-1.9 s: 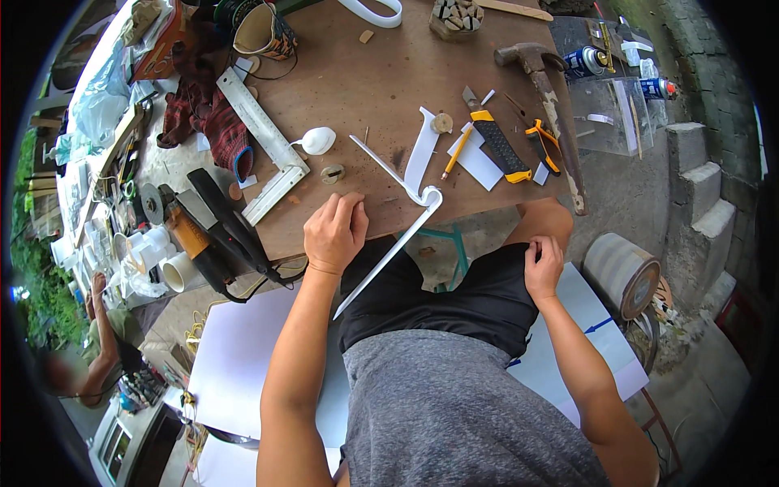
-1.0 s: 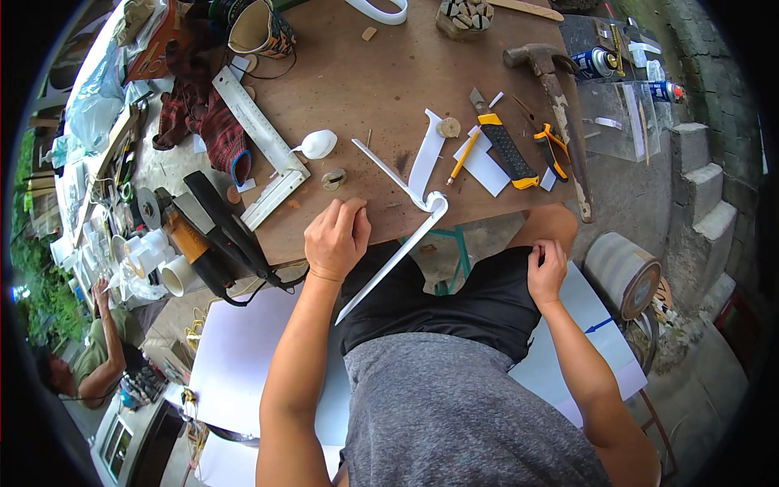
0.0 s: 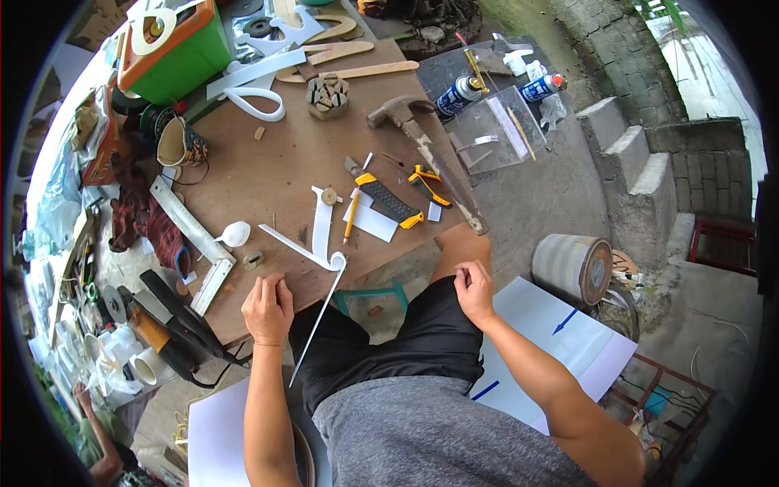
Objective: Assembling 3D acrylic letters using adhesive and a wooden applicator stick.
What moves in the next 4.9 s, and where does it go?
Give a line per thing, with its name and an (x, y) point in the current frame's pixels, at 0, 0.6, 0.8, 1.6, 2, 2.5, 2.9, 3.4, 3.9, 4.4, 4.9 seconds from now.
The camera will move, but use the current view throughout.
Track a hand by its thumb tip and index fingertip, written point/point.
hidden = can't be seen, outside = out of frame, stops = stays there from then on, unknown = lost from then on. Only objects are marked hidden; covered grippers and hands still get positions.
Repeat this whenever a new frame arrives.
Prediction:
thin metal rod with wooden handle: (512, 117) (516, 113) (517, 108) (560, 130) (494, 196) (347, 274) (336, 257) (338, 253) stops
left hand: (280, 283)/(279, 279) (276, 269)/(275, 259) (275, 264)/(273, 253) (287, 263)/(265, 233) (296, 251)/(268, 220) (294, 241)/(273, 211) (299, 235)/(285, 211) stops
right hand: (461, 270)/(459, 268) (526, 119)/(530, 109) (514, 117)/(520, 106) (568, 142)/(557, 121) (548, 197)/(522, 176) (325, 303)/(326, 287) (316, 292)/(317, 273) (319, 291)/(317, 266) (323, 288)/(322, 260) (323, 286)/(320, 263) (322, 283)/(321, 266)

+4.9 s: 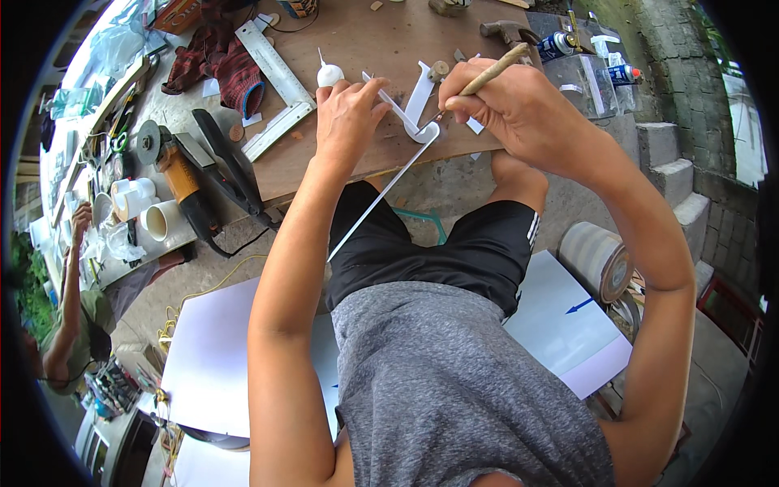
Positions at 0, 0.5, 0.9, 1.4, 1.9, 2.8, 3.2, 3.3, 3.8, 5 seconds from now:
thin metal rod with wooden handle: (470, 90) (464, 93) (463, 96) (479, 115) (474, 111) (476, 110) (476, 112) (478, 111) (486, 118) (477, 116)
right hand: (453, 107)/(453, 95) (449, 111)/(451, 102) (447, 115)/(443, 99) (464, 128)/(463, 111) (457, 128)/(458, 115) (460, 122)/(462, 116) (461, 126)/(462, 116) (459, 128)/(461, 113) (473, 135)/(472, 123) (468, 131)/(466, 120)

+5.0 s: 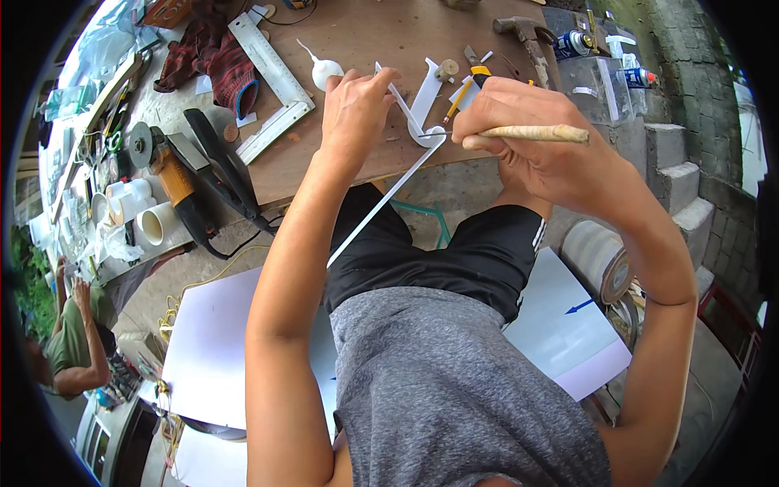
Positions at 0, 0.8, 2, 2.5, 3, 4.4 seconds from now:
thin metal rod with wooden handle: (489, 133) (467, 154) (470, 155) (475, 171) (487, 173) (499, 149)
long white curled acrylic strip: (436, 141) (410, 170) (418, 146) (425, 148) (430, 149) (435, 145)
left hand: (391, 97)/(397, 76) (390, 100)/(396, 76) (382, 103)/(392, 76) (388, 99)/(399, 73) (391, 95)/(401, 68) (395, 87)/(391, 52)
right hand: (478, 148)/(476, 138) (472, 154)/(455, 138) (481, 151)/(476, 138) (484, 161)/(476, 148) (483, 170)/(472, 149) (493, 158)/(471, 146)

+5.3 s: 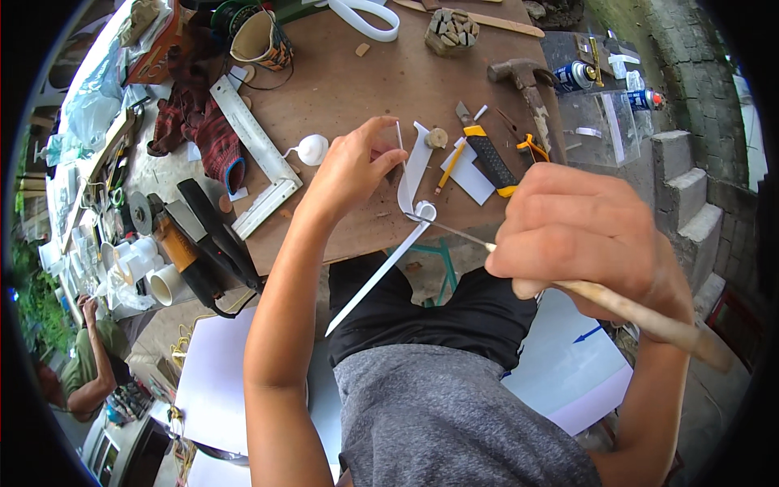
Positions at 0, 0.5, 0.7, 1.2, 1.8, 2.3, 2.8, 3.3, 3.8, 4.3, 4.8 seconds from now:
thin metal rod with wooden handle: (536, 272) (459, 262) (456, 261) (458, 261) (475, 266) (463, 265) (502, 263) (697, 170) (690, 185) (689, 181) (607, 244)
left hand: (401, 153)/(393, 122) (406, 151)/(399, 120) (407, 151)/(399, 119) (408, 151)/(402, 119) (404, 156)/(402, 121) (403, 155)/(401, 120) (409, 157)/(409, 118) (411, 157)/(412, 120) (402, 167)/(397, 122) stops
right hand: (500, 293)/(497, 262) (455, 262)/(433, 250) (454, 260)/(431, 248) (457, 262)/(435, 248) (473, 268)/(453, 249) (460, 263)/(443, 251) (488, 269)/(472, 254) (734, 216)/(712, 177) (716, 219)/(702, 189) (716, 220)/(703, 187) (639, 297)/(615, 247)

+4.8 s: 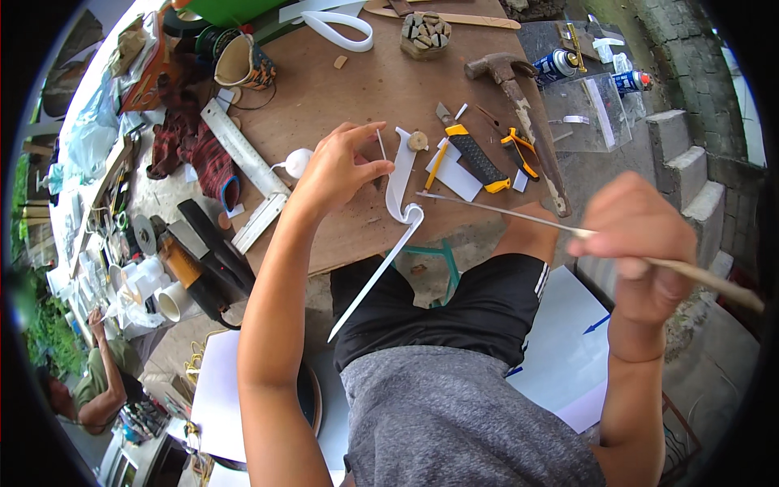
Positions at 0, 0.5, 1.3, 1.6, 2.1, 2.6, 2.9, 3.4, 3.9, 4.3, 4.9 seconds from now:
thin metal rod with wooden handle: (587, 234) (482, 233) (753, 242) (674, 146) (622, 104) stops
long white curled acrylic strip: (415, 220) (421, 213) (411, 216) (403, 216) (395, 216) (393, 216) (396, 216) (393, 217) (402, 216) (396, 216) (395, 216)
left hand: (390, 169)/(383, 125) (397, 163)/(385, 120) (388, 161)/(386, 118) (381, 166)/(377, 123) (371, 167)/(367, 126) (370, 167)/(365, 126) (372, 167)/(368, 126) (369, 169)/(364, 131) (383, 184)/(371, 125) (377, 187)/(368, 128) (374, 187)/(368, 128)
right hand: (625, 287)/(597, 236) (473, 244)/(458, 245) (721, 242)/(718, 212) (689, 157)/(675, 123) (612, 112)/(614, 108) (593, 103)/(596, 100) (592, 102)/(595, 99) (593, 100)/(595, 98) (599, 98)/(601, 96) (595, 100)/(597, 97) (593, 99)/(595, 99)

